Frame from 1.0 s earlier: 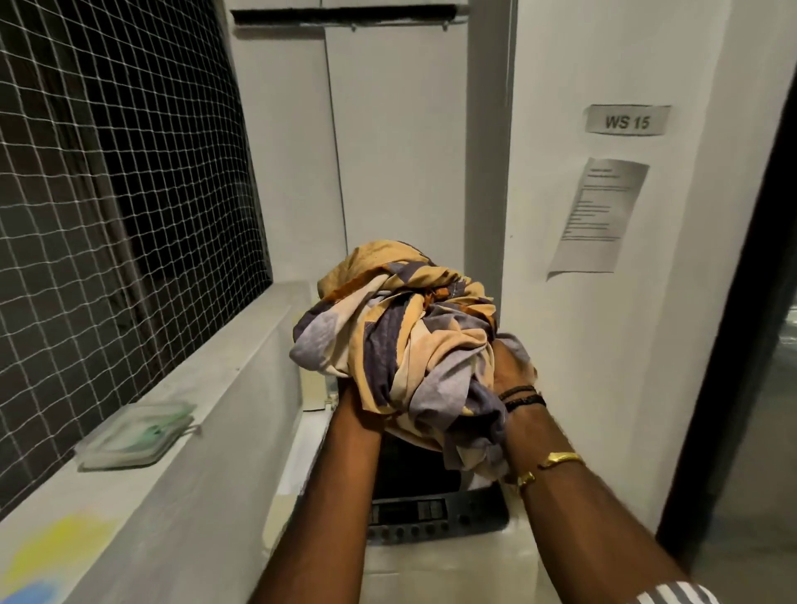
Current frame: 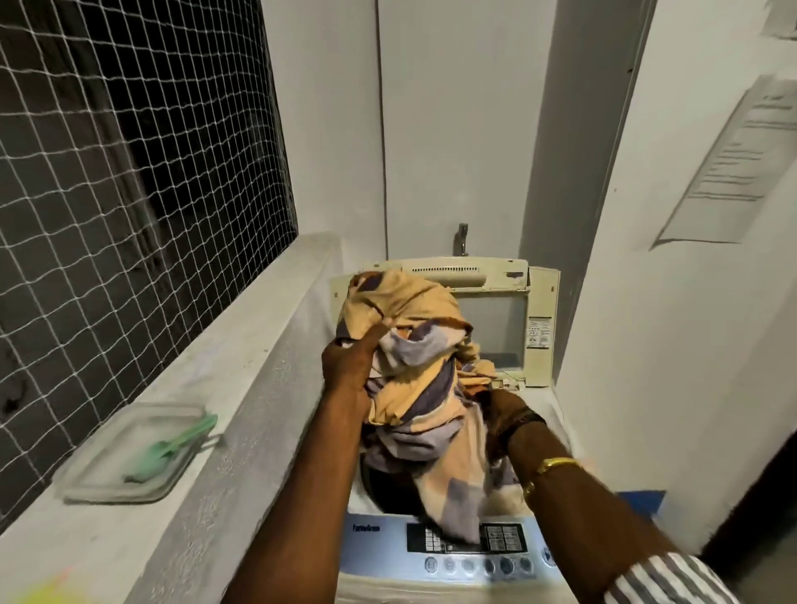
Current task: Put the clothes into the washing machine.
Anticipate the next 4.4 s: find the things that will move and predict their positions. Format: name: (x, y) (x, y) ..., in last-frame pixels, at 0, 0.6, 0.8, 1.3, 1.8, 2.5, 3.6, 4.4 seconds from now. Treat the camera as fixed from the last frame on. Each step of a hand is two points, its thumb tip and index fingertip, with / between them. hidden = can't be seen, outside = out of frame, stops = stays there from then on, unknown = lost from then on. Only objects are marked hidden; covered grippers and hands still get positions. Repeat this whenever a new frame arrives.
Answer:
orange, cream and purple patterned cloth: (417, 380) (423, 406) (430, 428) (446, 453) (449, 466) (438, 478) (422, 481) (422, 481)
left hand: (388, 328)/(375, 344) (398, 326)/(389, 336) (406, 355)/(404, 347) (461, 451)/(446, 425) (458, 466)/(451, 449) (451, 482)/(444, 480) (475, 457)/(477, 458) (553, 501)/(555, 505)
right hand: (468, 380)/(471, 396) (455, 396)/(458, 393) (462, 441)/(468, 415) (487, 462)/(497, 450) (497, 457)/(503, 451) (460, 478)/(444, 467) (483, 455)/(478, 460) (570, 515)/(565, 514)

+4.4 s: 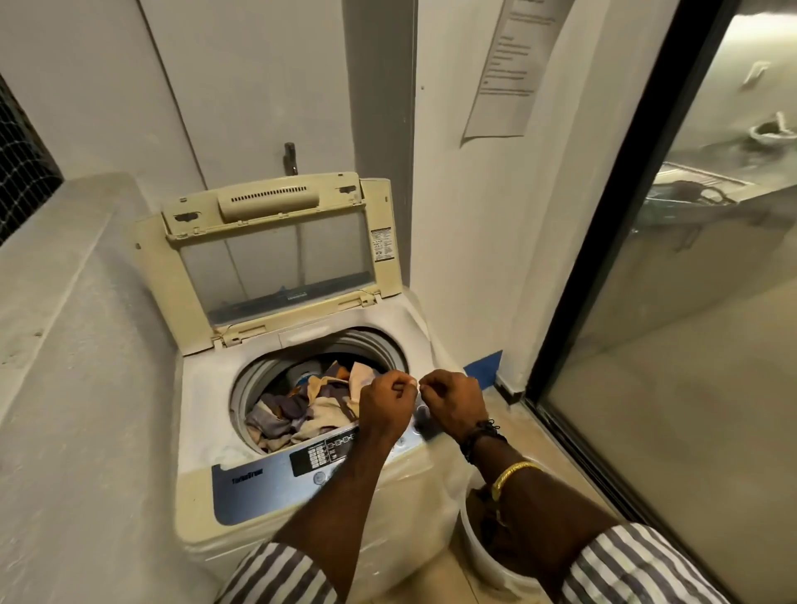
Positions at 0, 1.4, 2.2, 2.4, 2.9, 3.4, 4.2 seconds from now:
black and brown clothes bundle: (488, 526) (488, 526) (488, 526) (488, 526) (493, 544) (496, 539) (516, 520)
left hand: (411, 382)/(413, 385) (555, 454)/(554, 465) (548, 459)/(548, 466) (545, 474)/(542, 481) (515, 505)/(516, 513) (513, 504)/(512, 522) (534, 496)/(527, 495)
right hand: (425, 388)/(422, 388) (574, 458)/(569, 460) (557, 461)/(556, 465) (548, 478)/(549, 482) (525, 502)/(533, 482) (525, 494)/(527, 492) (555, 481)/(552, 481)

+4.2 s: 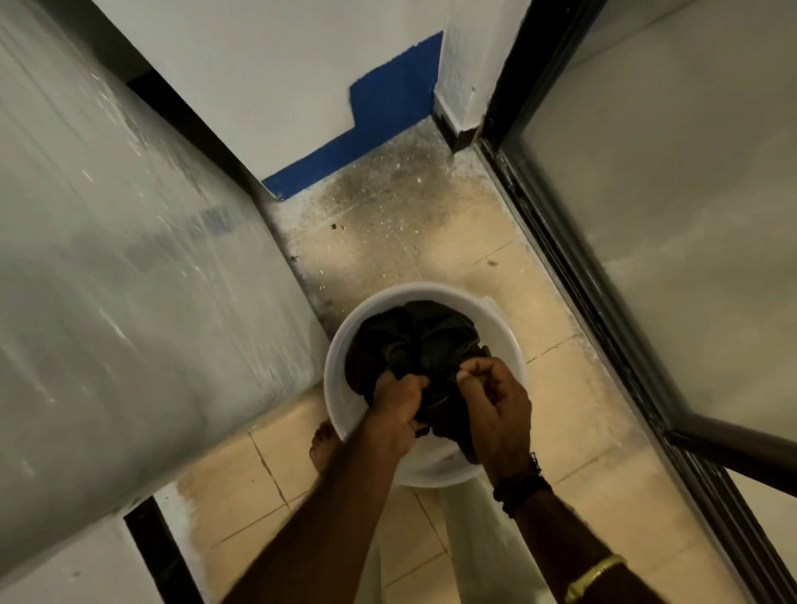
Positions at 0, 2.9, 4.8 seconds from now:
black and brown clothes bundle: (417, 359) (478, 451) hidden
left hand: (427, 379)/(420, 364) outside unknown

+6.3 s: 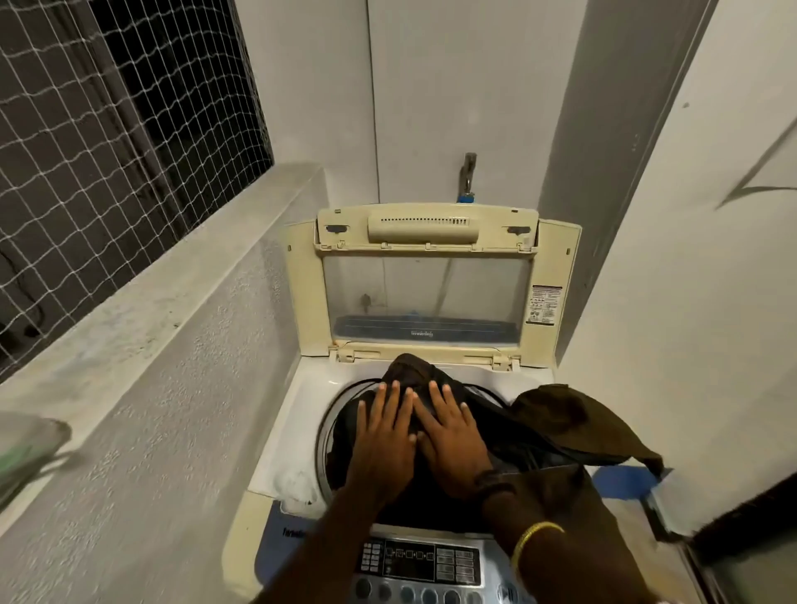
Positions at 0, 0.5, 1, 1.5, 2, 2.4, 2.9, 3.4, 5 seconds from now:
black and brown clothes bundle: (442, 442) (445, 446) (444, 454) (449, 456) (444, 446) (397, 433) (392, 432) (408, 436) (427, 451)
left hand: (414, 432)/(406, 390) (403, 454)/(397, 419) (484, 424)/(483, 384) (517, 466)/(530, 420) (473, 420)/(490, 406) (394, 376)/(399, 382) (391, 440)/(388, 438) (399, 467)/(417, 412) (429, 462)/(425, 427)
right hand: (416, 431)/(415, 391) (404, 462)/(405, 420) (495, 416)/(492, 397) (546, 480)/(581, 477) (550, 422)/(555, 419) (442, 367)/(443, 365) (401, 433)/(412, 419) (411, 472)/(415, 450) (444, 455)/(450, 454)

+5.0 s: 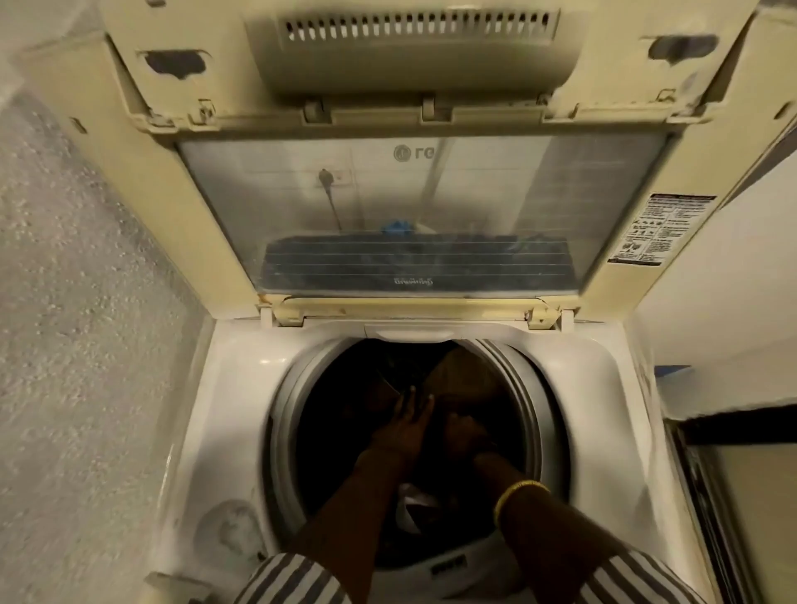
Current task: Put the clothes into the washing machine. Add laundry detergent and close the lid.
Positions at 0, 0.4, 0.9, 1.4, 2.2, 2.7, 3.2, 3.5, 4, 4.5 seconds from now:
black and brown clothes bundle: (423, 423) (418, 443) (407, 459) stops
white detergent drawer: (413, 333) (413, 333) (413, 333) (415, 329) (415, 333) (415, 336) (413, 339) (413, 346) (413, 351) (412, 354)
left hand: (427, 427)/(419, 378) (423, 432)/(425, 410) (383, 357)/(390, 352) (386, 348)/(389, 340) (392, 345)/(388, 339) (394, 356)/(395, 349) (376, 333)/(376, 345) (375, 346)/(377, 357) (374, 365)/(374, 369) (367, 375)/(354, 367)
right hand: (445, 418)/(452, 407) (422, 430)/(445, 419) (419, 367)/(426, 357) (430, 352)/(440, 342) (432, 353)/(446, 340) (435, 360)/(442, 348) (458, 336)/(455, 345) (455, 351)/(451, 350) (454, 370)/(450, 367) (450, 382)/(471, 375)

